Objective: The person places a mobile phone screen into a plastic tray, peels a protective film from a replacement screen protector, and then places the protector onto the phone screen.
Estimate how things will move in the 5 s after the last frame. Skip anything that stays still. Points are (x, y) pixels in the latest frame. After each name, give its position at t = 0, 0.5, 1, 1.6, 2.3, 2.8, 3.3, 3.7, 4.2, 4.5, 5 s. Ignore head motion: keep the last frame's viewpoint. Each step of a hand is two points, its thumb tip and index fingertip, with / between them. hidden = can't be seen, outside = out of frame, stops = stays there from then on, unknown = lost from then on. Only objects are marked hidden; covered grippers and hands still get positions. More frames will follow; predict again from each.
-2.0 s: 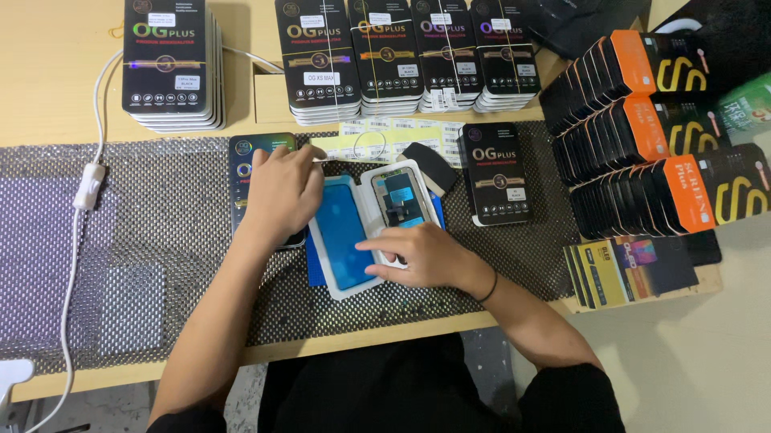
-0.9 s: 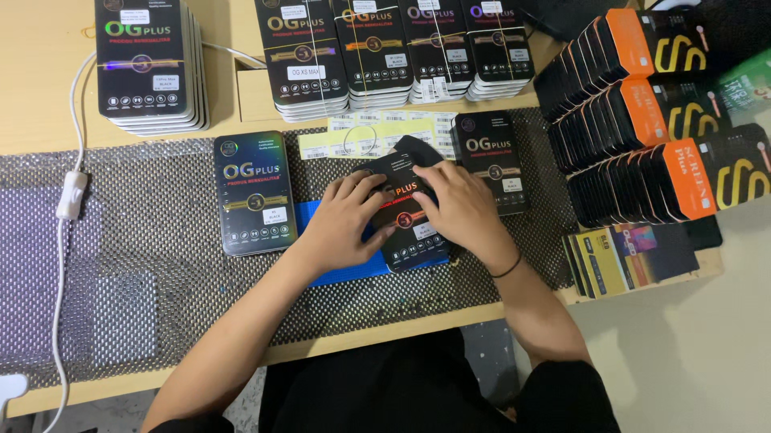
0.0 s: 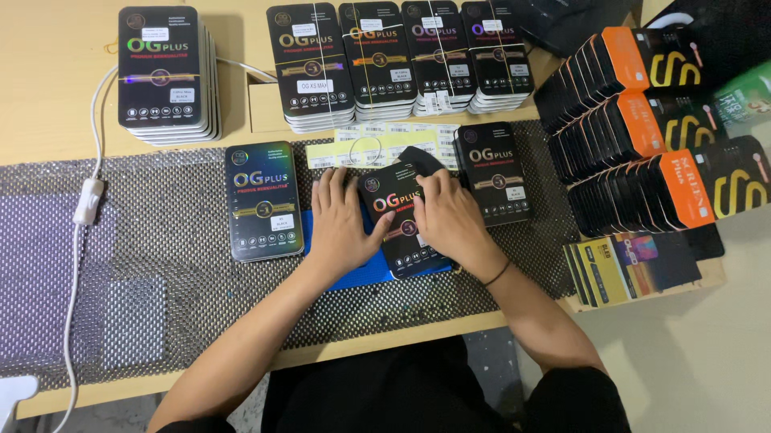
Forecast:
black OG Plus box with white inner tray: (404, 220) (403, 217) (397, 221) (377, 199) (367, 187) (361, 182) (396, 206) (461, 168) (502, 171) (500, 172) (495, 172)
left hand: (392, 216)/(355, 181) (384, 211)/(359, 163) (382, 210)/(363, 155) (359, 188)/(329, 147) (346, 179)/(312, 141) (338, 174)/(305, 142) (375, 200)/(348, 156) (373, 198)/(370, 175) (385, 207)/(384, 188) (387, 210)/(385, 189) (388, 211)/(389, 194)
right hand: (417, 201)/(422, 183) (417, 191)/(421, 175) (433, 169)/(427, 185) (408, 204)/(420, 228) (399, 218)/(411, 242) (397, 227)/(403, 244) (416, 184)/(404, 182) (484, 144)/(479, 140) (521, 148)/(529, 159) (479, 153)/(528, 121) (461, 178)/(509, 120)

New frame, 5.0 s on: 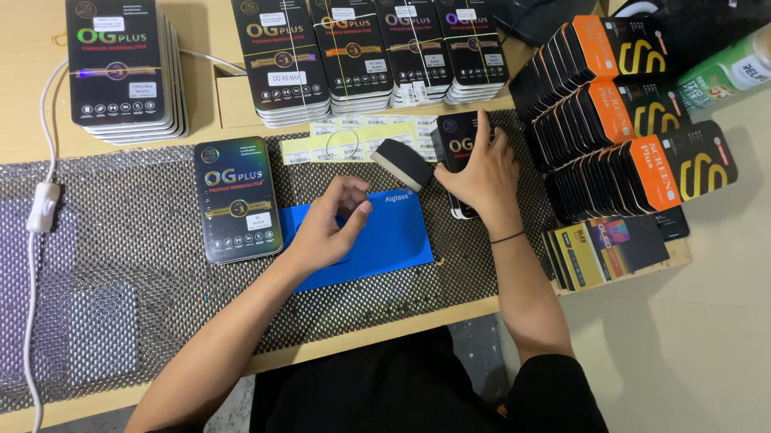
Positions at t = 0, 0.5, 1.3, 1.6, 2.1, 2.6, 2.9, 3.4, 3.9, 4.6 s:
black OG Plus box with white inner tray: (239, 198) (239, 198) (236, 197) (239, 192) (317, 227) (320, 230) (333, 234) (336, 234) (323, 238) (321, 239)
phone replacement screen with printed film: hidden hidden hidden hidden hidden hidden hidden (349, 231) (349, 231) (361, 222)
left hand: (366, 205)/(367, 188) (294, 167)/(254, 139) (269, 178)/(225, 145) (267, 171)/(222, 133) (356, 204)/(316, 157) (362, 201)/(327, 167) (368, 211)/(334, 174) (325, 191)/(307, 165) (256, 199)/(271, 155) (349, 194)/(338, 176)
right hand: (439, 169)/(485, 110) (436, 170)/(483, 112) (352, 225)/(346, 174) (355, 225)/(348, 177) (358, 224)/(352, 187) (361, 224)/(348, 203) (369, 229)/(359, 191) (371, 224)/(363, 192) (385, 210)/(374, 180) (370, 212)/(368, 187)

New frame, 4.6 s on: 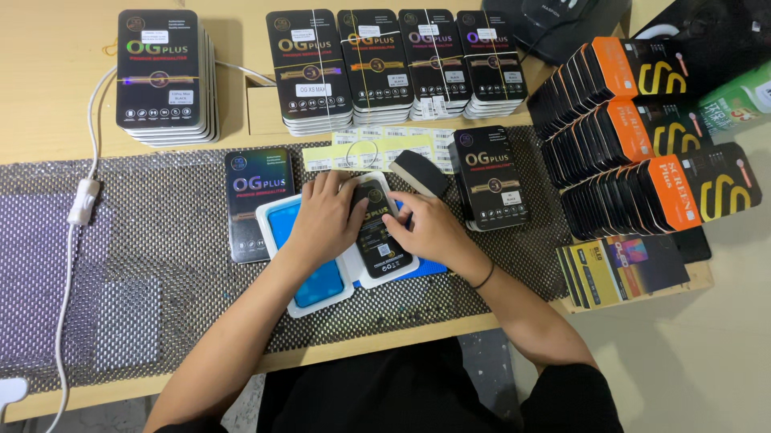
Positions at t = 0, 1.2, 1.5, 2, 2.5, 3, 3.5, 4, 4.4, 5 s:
phone replacement screen with printed film: (378, 227) (381, 240) (379, 236) (400, 187) (397, 186) (387, 180) (383, 178) (375, 189) (365, 195) (348, 189)
left hand: (366, 201)/(356, 184) (365, 204)/(359, 200) (364, 196)/(365, 194) (401, 229)/(384, 171) (404, 231)/(401, 185) (390, 230)/(384, 173) (359, 205)/(379, 169) (387, 217)/(369, 181) (369, 194)/(362, 183) (347, 183)/(345, 175)
right hand: (386, 220)/(385, 196) (387, 223)/(387, 196) (382, 236)/(402, 237) (405, 194)/(403, 187) (404, 202)/(403, 180) (425, 196)/(399, 177) (398, 205)/(402, 169) (396, 206)/(398, 173) (383, 215)/(378, 189) (403, 190)/(420, 148)

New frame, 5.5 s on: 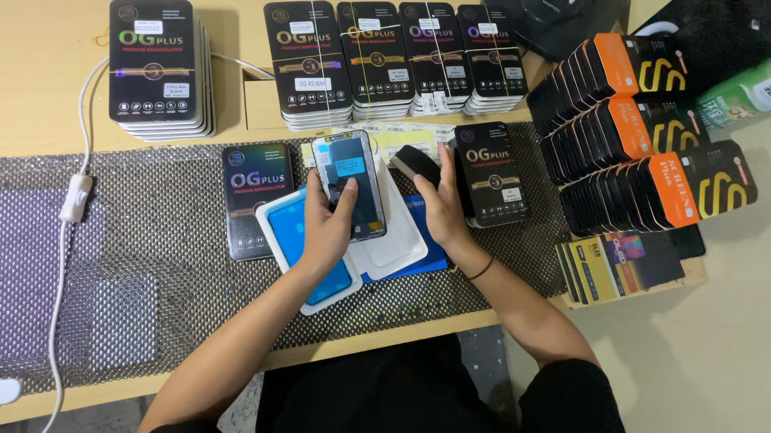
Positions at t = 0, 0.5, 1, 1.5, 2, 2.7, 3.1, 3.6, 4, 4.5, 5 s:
phone replacement screen with printed film: (349, 186) (350, 187) (355, 188) (374, 198) (386, 191) (397, 197) (405, 201) stops
left hand: (350, 181)/(346, 170) (349, 181)/(346, 176) (358, 178)/(352, 177) (377, 193)/(370, 191) (354, 184)/(367, 183) (367, 196)/(377, 201) (372, 199)/(383, 207) (395, 218)/(380, 202) (383, 204)/(384, 206) (382, 204)/(388, 215) (378, 202)/(386, 214)
right hand: (416, 175)/(443, 142) (507, 181)/(448, 220) (473, 194)/(414, 213) (380, 212)/(381, 213) (395, 195)/(390, 194) (396, 197)/(400, 171) (392, 195)/(407, 167) stops

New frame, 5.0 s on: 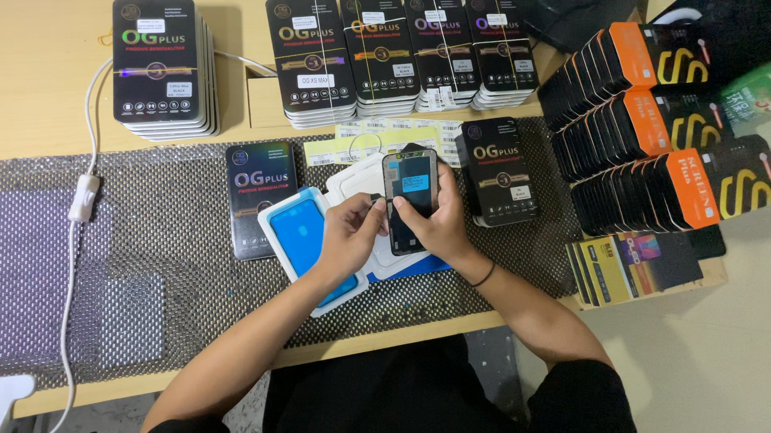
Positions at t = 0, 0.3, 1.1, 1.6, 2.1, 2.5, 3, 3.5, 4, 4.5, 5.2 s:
phone replacement screen with printed film: (411, 202) (410, 201) (410, 200) (402, 200) (395, 198) (396, 199) (395, 198) (397, 199) (408, 209) (408, 208) (417, 205)
left hand: (382, 201)/(390, 214) (382, 201)/(390, 214) (379, 199)/(387, 211) (381, 199)/(389, 200) (374, 195)/(386, 197) (374, 196)/(387, 199) (370, 198)/(382, 201) (376, 197)/(388, 202) (386, 207)/(394, 209) stops
right hand: (399, 196)/(417, 164) (397, 196)/(416, 163) (395, 197)/(413, 165) (398, 192)/(402, 172) (477, 152)/(487, 181) (463, 154)/(479, 171) (457, 158)/(474, 169) (422, 194)/(422, 188) (397, 199)/(406, 168) (398, 196)/(410, 170) (400, 201)/(419, 166)

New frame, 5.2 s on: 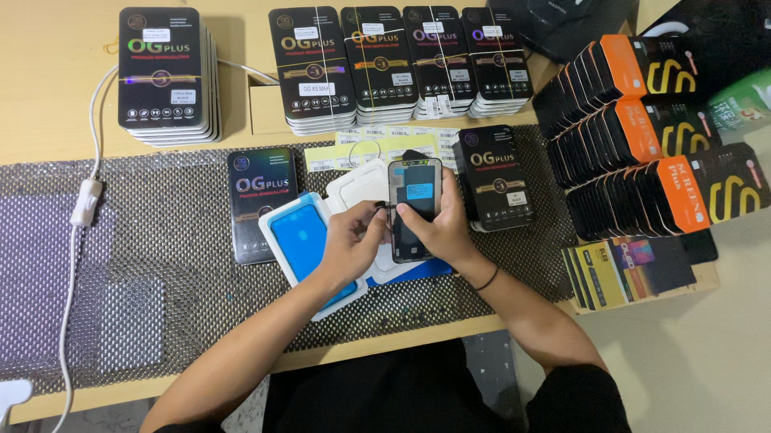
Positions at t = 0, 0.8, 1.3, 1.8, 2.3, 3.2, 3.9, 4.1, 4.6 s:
phone replacement screen with printed film: (416, 209) (419, 209) (415, 213) (419, 216) (405, 226) (401, 230) (403, 227) (403, 226) (397, 232)
left hand: (382, 212)/(394, 215) (375, 209)/(390, 218) (384, 210)/(390, 215) (385, 210)/(394, 220) (370, 224)/(376, 237) (361, 230)/(366, 247) (360, 228)/(371, 237) (356, 229)/(371, 240) (382, 241)/(375, 247)
right hand: (399, 206)/(418, 172) (403, 201)/(421, 167) (398, 208)/(418, 173) (403, 211)/(423, 175) (388, 224)/(410, 179) (389, 231)/(409, 188) (389, 223)/(409, 179) (391, 222)/(410, 179) (387, 234)/(400, 190)

